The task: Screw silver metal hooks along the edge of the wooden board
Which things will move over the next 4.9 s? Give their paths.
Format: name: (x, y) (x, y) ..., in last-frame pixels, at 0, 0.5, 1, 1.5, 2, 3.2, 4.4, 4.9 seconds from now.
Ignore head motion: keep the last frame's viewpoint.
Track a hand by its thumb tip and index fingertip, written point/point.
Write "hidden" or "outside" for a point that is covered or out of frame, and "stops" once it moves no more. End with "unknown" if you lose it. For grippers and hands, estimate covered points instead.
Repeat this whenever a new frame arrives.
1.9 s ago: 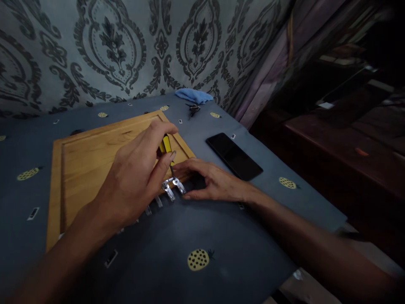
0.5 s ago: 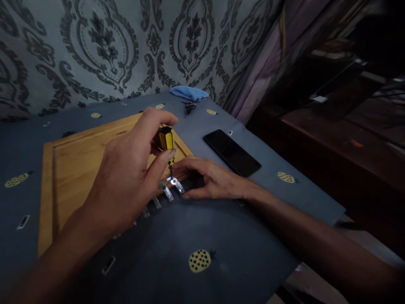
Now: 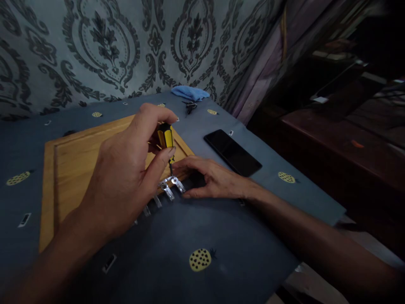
yellow and black screwdriver: (168, 146) (170, 148) (182, 161) (189, 163) (179, 153) (178, 152) (173, 151) (169, 150)
left hand: (168, 149)/(177, 122) (172, 150)/(182, 129) (184, 161)/(204, 152) (185, 165)/(215, 154) (181, 154)/(194, 142) (184, 154)/(191, 137) (177, 152)/(187, 136) (170, 151)/(187, 131)
right hand: (181, 197)/(168, 169) (181, 197)/(168, 169) (181, 198)/(173, 178) (182, 198)/(171, 175) (182, 199)/(169, 172) (181, 199)/(168, 174) (180, 200)/(167, 171) (180, 200)/(168, 170)

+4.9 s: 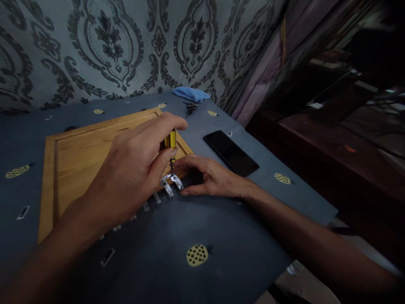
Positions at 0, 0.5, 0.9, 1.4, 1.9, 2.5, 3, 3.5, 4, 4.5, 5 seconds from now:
yellow and black screwdriver: (171, 146) (173, 148) (176, 151) (181, 147) (177, 150) (179, 149) (175, 145) (185, 148) (211, 134) (206, 142) (199, 145)
left hand: (172, 147)/(189, 128) (173, 149)/(187, 128) (174, 154)/(194, 136) (181, 147)/(197, 129) (173, 151)/(192, 134) (184, 149)/(193, 136) (172, 143)/(187, 125) (187, 150)/(203, 142) (180, 191)/(173, 153) (180, 188)/(173, 155) (178, 186)/(172, 155)
right hand: (180, 196)/(168, 167) (180, 195)/(169, 170) (180, 195)/(170, 171) (180, 194)/(171, 173) (180, 195)/(169, 167) (180, 195)/(167, 170) (182, 195)/(170, 170) (185, 169)/(180, 137) (202, 139)/(207, 126) (200, 148)/(208, 139) (192, 152)/(201, 144)

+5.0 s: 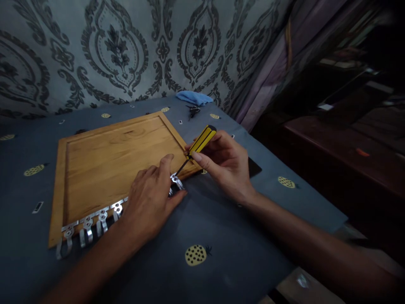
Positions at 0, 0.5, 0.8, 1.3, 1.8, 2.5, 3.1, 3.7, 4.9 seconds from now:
yellow and black screwdriver: (197, 148) (192, 150) (186, 151) (176, 150) (180, 147) (185, 146) (185, 150) (183, 151) (190, 150)
right hand: (189, 154)/(199, 146) (182, 160)/(195, 149) (171, 158)/(176, 149) (171, 157)/(165, 149) (172, 157)/(172, 146) (174, 150)/(182, 143) (173, 156)/(182, 148) (174, 163)/(176, 152) (175, 158)/(186, 151)

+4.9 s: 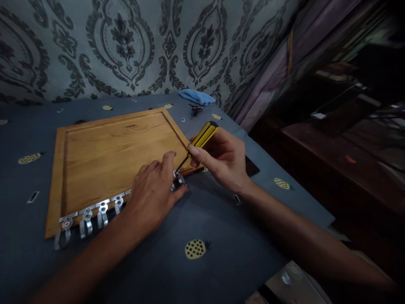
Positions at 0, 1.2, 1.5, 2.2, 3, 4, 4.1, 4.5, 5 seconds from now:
right hand: (184, 152)/(194, 146) (187, 152)/(198, 146) (181, 157)/(197, 153) (178, 159)/(194, 154) (180, 155)/(196, 151) (186, 153)/(182, 149) (186, 154)/(181, 147) (183, 158)/(188, 150) (187, 153)/(184, 145)

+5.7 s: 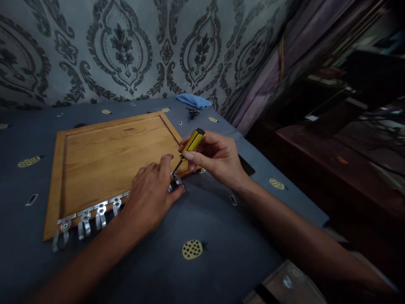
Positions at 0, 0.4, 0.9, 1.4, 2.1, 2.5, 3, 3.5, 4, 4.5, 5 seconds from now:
yellow and black screwdriver: (189, 149) (199, 140) (192, 146) (190, 150) (199, 141) (196, 145) (197, 145) (179, 141) (180, 143) (180, 145) (181, 146)
left hand: (178, 185)/(173, 159) (177, 185)/(172, 161) (178, 184)/(172, 160) (178, 186)/(172, 159) (179, 187)/(173, 161) (187, 144)/(182, 135) (198, 148)/(209, 147) (185, 131)/(190, 129) (188, 133)/(189, 131) (186, 135)/(189, 134) (185, 136)/(191, 135)
right hand: (179, 158)/(180, 147) (189, 144)/(191, 138) (180, 155)/(183, 144) (180, 158)/(180, 149) (190, 146)/(186, 139) (186, 151)/(188, 120) (185, 156)/(187, 118) (184, 161)/(172, 151) (182, 163)/(170, 157) (182, 164)/(171, 158) (179, 199)/(168, 162)

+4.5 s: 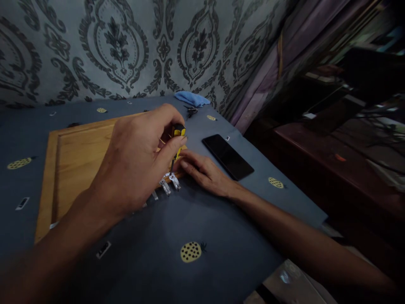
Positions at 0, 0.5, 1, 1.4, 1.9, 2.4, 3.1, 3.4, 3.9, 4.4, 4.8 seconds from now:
yellow and black screwdriver: (177, 144) (177, 146) (182, 145) (178, 143) (171, 142) (173, 142) (169, 136) (173, 140) (176, 142) (177, 143) (183, 143)
left hand: (182, 135)/(186, 133) (182, 135)/(188, 134) (185, 139)/(192, 140) (180, 137)/(190, 135) (179, 138)/(183, 125) (176, 141)/(183, 125) (176, 134)/(182, 109) (177, 141)/(187, 118) (178, 143)/(189, 134) (177, 143)/(192, 130) (184, 145)/(190, 142)
right hand: (180, 164)/(168, 158) (177, 200)/(166, 162) (175, 194)/(167, 167) (176, 194)/(165, 160) (176, 194)/(164, 159) (176, 195)/(164, 160) (176, 194)/(164, 159) (175, 194)/(163, 162) (175, 194)/(164, 163) (175, 195)/(164, 164) (175, 193)/(165, 167)

